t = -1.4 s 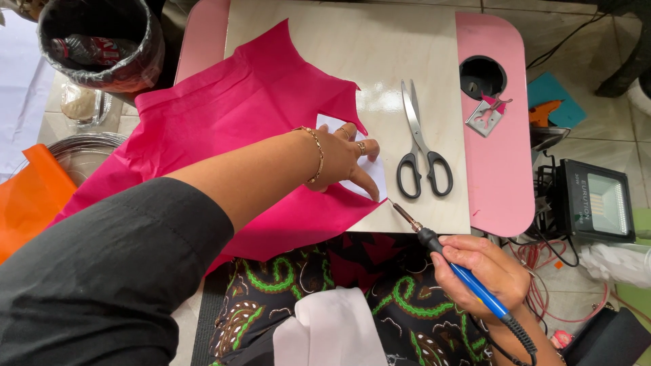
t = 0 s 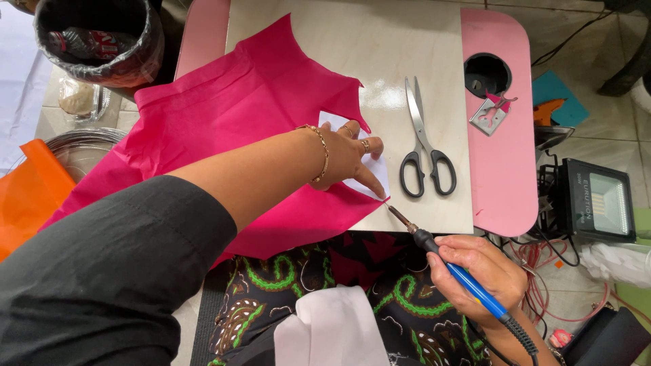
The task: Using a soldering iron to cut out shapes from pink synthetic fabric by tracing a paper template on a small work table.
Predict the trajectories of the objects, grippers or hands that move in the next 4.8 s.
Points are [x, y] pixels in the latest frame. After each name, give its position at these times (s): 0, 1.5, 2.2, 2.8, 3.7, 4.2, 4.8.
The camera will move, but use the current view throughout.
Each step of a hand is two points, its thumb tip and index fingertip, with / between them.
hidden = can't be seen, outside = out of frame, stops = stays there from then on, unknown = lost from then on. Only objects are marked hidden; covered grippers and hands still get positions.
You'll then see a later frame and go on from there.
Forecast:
blue soldering iron: [455, 268] [522, 184] [493, 153] stops
pink fabric sheet: [222, 124] [222, 124] [222, 124] [222, 124] [188, 182] [175, 189] [186, 181]
white paper template: [366, 166] [366, 166] [366, 166] [359, 172] [350, 156] [351, 155] [354, 151]
left hand: [323, 164]/[385, 197] [321, 167]/[374, 184] [321, 167]/[380, 170] [321, 183]/[381, 157] [311, 266]/[324, 222] [267, 231]/[283, 212] [355, 182]/[348, 139]
right hand: [429, 254]/[441, 253] [511, 168]/[520, 167] [502, 146]/[487, 136] [381, 181]/[376, 190] [371, 186]/[374, 188] [374, 187]/[374, 190] [379, 190]/[374, 194]

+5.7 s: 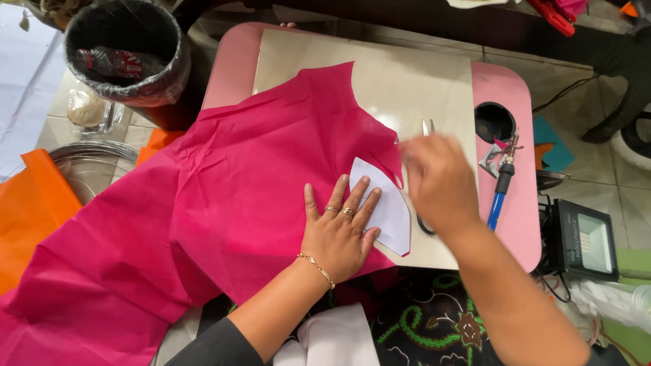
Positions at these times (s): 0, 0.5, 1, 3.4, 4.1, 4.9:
blue soldering iron: [501, 190] [501, 190] [501, 190] [597, 126] [402, 102] [347, 132]
white paper template: [384, 205] [372, 207] [370, 207] [376, 203] stops
left hand: [377, 229]/[377, 191] [353, 200]/[347, 161] [361, 218]/[356, 164] [421, 267]/[385, 212] stops
right hand: [404, 157]/[400, 144] [375, 208]/[372, 197] [374, 212]/[371, 197] [620, 145]/[611, 126] [389, 106]/[390, 119] [337, 139]/[346, 147]

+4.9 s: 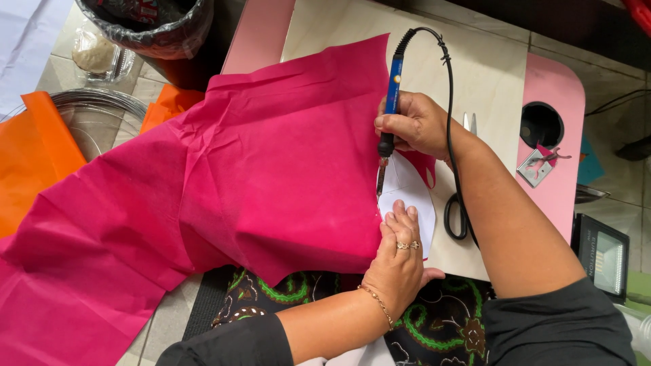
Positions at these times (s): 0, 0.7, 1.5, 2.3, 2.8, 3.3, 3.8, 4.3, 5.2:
blue soldering iron: [390, 114] [385, 116] [385, 111] [380, 116] [383, 109] [384, 104] [388, 97] [390, 95] [394, 89]
left hand: [444, 271]/[411, 210] [445, 273]/[412, 210] [444, 273]/[411, 210] [445, 273]/[411, 210] [445, 273]/[410, 210] [445, 272]/[411, 209] [445, 272]/[412, 209] [445, 273]/[412, 209] [460, 264]/[412, 208]
right hand: [377, 121]/[385, 131] [371, 127]/[385, 136] [371, 123]/[388, 134] [367, 128]/[381, 137] [371, 120]/[389, 132] [369, 116]/[387, 127] [373, 110]/[391, 121] [377, 106]/[391, 116] [379, 101]/[393, 110]

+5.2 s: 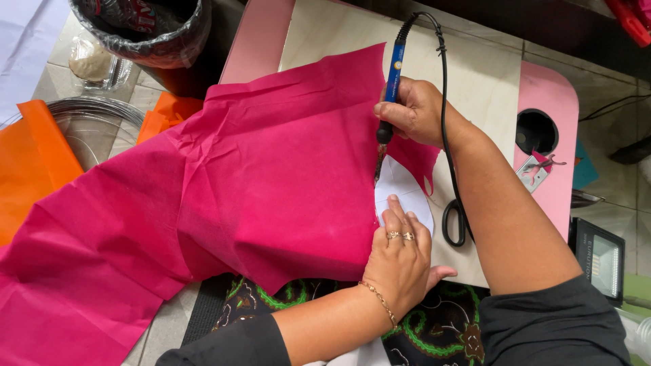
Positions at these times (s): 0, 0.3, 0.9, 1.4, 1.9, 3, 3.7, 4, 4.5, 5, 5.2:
blue soldering iron: [391, 99] [390, 99] [390, 97] [393, 93] [397, 89] [403, 83] [406, 79] [409, 76] [412, 73] [418, 72] [420, 70]
left hand: [458, 271]/[410, 215] [452, 254]/[412, 196] [414, 218]/[403, 196] [408, 220]/[402, 196] [408, 220]/[402, 196] [428, 218]/[398, 182] stops
right hand: [377, 109]/[391, 119] [376, 109]/[389, 118] [377, 107]/[390, 115] [380, 105]/[395, 112] [384, 100]/[392, 106] [393, 93]/[396, 97] [395, 91]/[397, 95] [397, 90]/[399, 93] [400, 86]/[405, 91] [404, 83]/[411, 90] [405, 80]/[413, 85]

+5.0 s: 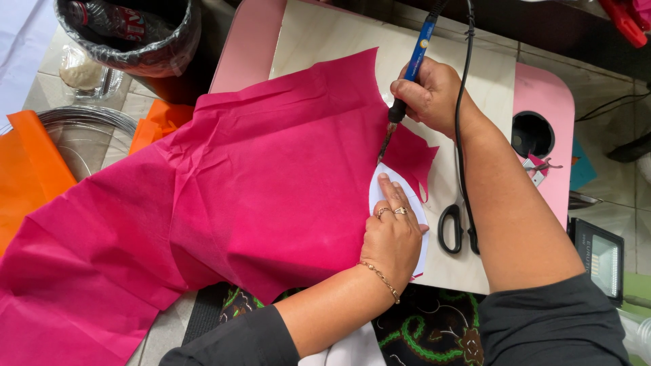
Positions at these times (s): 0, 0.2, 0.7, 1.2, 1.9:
blue soldering iron: [410, 77] [412, 76] [415, 73] [426, 70] [575, 234]
left hand: [425, 224]/[395, 184] [425, 224]/[394, 183] [425, 225]/[395, 184] [425, 223]/[394, 184] [384, 210]/[387, 178]
right hand: [396, 89]/[404, 96] [398, 85]/[405, 91] [400, 83]/[408, 89] [410, 78]/[412, 79] [571, 226]/[569, 216]

